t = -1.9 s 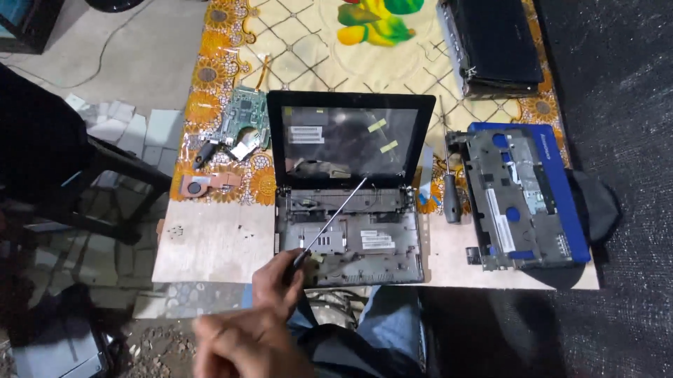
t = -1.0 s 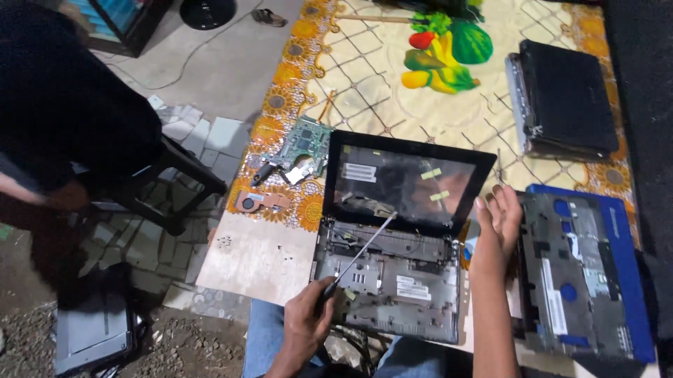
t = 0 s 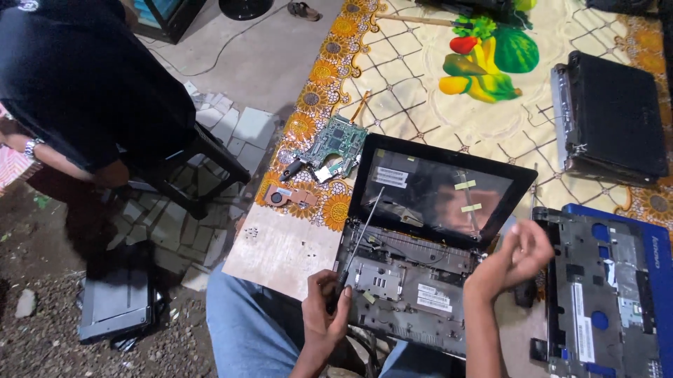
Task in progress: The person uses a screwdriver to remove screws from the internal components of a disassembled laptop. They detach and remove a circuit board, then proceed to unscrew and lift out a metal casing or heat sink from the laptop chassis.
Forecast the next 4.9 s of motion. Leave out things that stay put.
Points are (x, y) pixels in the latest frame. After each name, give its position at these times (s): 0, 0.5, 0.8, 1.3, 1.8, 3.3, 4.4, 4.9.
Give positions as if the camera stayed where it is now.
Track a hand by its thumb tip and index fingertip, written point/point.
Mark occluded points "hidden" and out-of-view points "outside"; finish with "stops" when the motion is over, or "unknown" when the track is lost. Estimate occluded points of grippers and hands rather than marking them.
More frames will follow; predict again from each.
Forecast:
long screwdriver with black handle and blue cap: (354, 250) (333, 254) (327, 251) (276, 257) (302, 274) (291, 270) (313, 223) (320, 216)
left hand: (348, 290)/(337, 276) (333, 286)/(329, 278) (326, 283)/(325, 275) (277, 278)/(269, 258) (291, 294)/(289, 293) (280, 289)/(275, 292) (331, 229)/(318, 235) (338, 222)/(324, 227)
right hand: (515, 226)/(526, 226) (375, 252)/(385, 230) (377, 252)/(386, 230) (368, 256)/(372, 235) (360, 271)/(354, 258) (330, 283)/(339, 246) (318, 288)/(327, 249) (318, 287)/(328, 248)

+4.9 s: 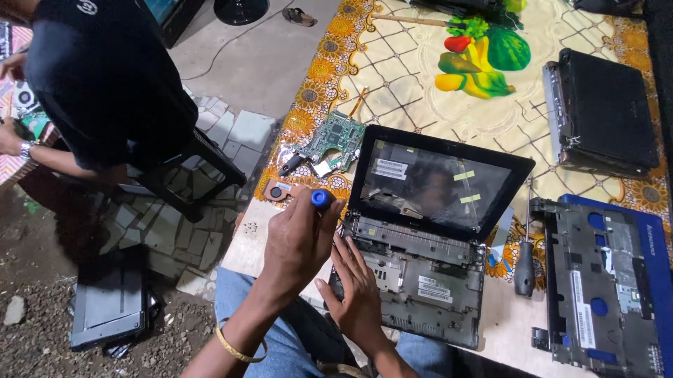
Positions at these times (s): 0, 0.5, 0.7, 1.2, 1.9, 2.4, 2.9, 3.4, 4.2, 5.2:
long screwdriver with black handle and blue cap: (323, 204) (350, 214) (363, 213) (370, 201) hidden hidden hidden hidden hidden hidden
left hand: (340, 209)/(326, 214) (371, 208)/(343, 224) (378, 205)/(357, 218) (378, 198)/(361, 206) (375, 200)/(352, 208) (392, 188)/(362, 195) (361, 198)/(367, 194) (357, 218)/(377, 217) (349, 209)/(351, 195) (376, 246)/(354, 253)
right hand: (319, 280)/(329, 241) (368, 269)/(359, 256) (377, 250)/(379, 242) (365, 224)/(380, 216) (357, 218)/(358, 207) (363, 208)/(378, 196) (363, 207)/(364, 195) (380, 226)/(387, 238) (352, 218)/(344, 207) (378, 236)/(389, 218)

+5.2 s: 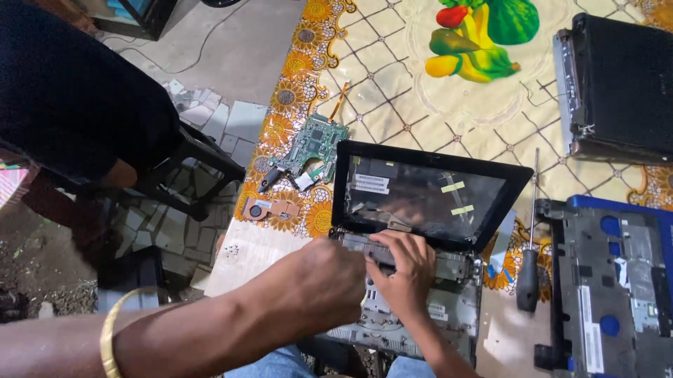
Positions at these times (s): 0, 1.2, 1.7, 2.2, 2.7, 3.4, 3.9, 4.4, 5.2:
left hand: (352, 287)/(328, 297) (317, 284)/(304, 311) (310, 262)/(311, 260) (321, 276)/(320, 273) (324, 272)/(320, 270) (320, 287)/(317, 289) (329, 251)/(324, 248) (328, 283)/(327, 279) (310, 289)/(324, 270)

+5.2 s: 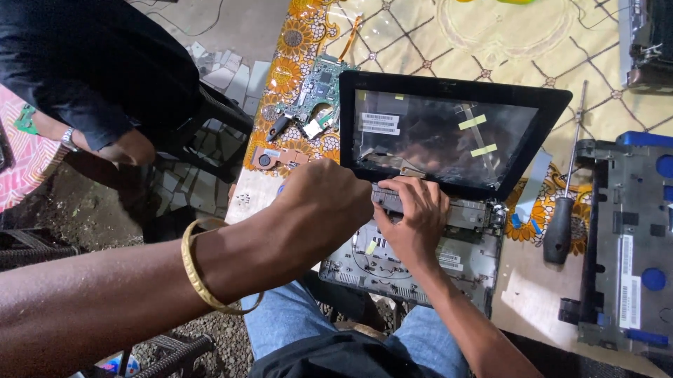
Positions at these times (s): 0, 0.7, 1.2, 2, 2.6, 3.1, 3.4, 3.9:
long screwdriver with black handle and blue cap: hidden hidden (278, 223) (259, 275) (312, 262) (321, 239) (330, 230) (322, 238)
left hand: (312, 232)/(326, 214) (308, 202)/(305, 203) (255, 240)/(248, 234) (252, 307)/(257, 300) (315, 290)/(310, 282) (319, 268)/(313, 266) (325, 262)/(319, 257) (329, 255)/(323, 253)
right hand: (376, 203)/(383, 186) (374, 202)/(384, 186) (372, 202)/(381, 191) (441, 280)/(442, 272) (427, 277)/(427, 295) (423, 266)/(427, 297) (430, 265)/(433, 295) (431, 269)/(435, 300)

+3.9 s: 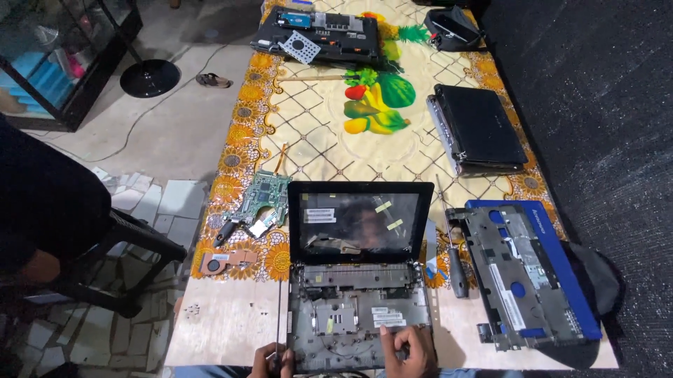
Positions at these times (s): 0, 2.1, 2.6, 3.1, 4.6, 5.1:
long screwdriver with black handle and blue cap: (279, 334) (278, 333) (277, 335) (275, 334) (266, 331) (266, 325)
right hand: (385, 326)/(395, 354) (412, 342)/(404, 335) unknown

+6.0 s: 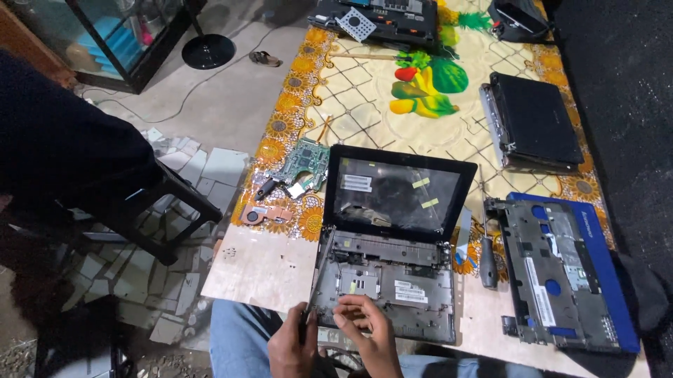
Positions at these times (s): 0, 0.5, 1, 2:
long screwdriver with black handle and blue cap: (314, 289) (401, 303) (501, 326) (486, 329)
left hand: (315, 317)/(308, 307) (355, 335)/(353, 324) (341, 318)/(342, 314) (271, 188)/(260, 185)
right hand: (337, 312)/(336, 303) (382, 308)/(353, 313) (477, 337)/(455, 335) (441, 335)/(452, 331)

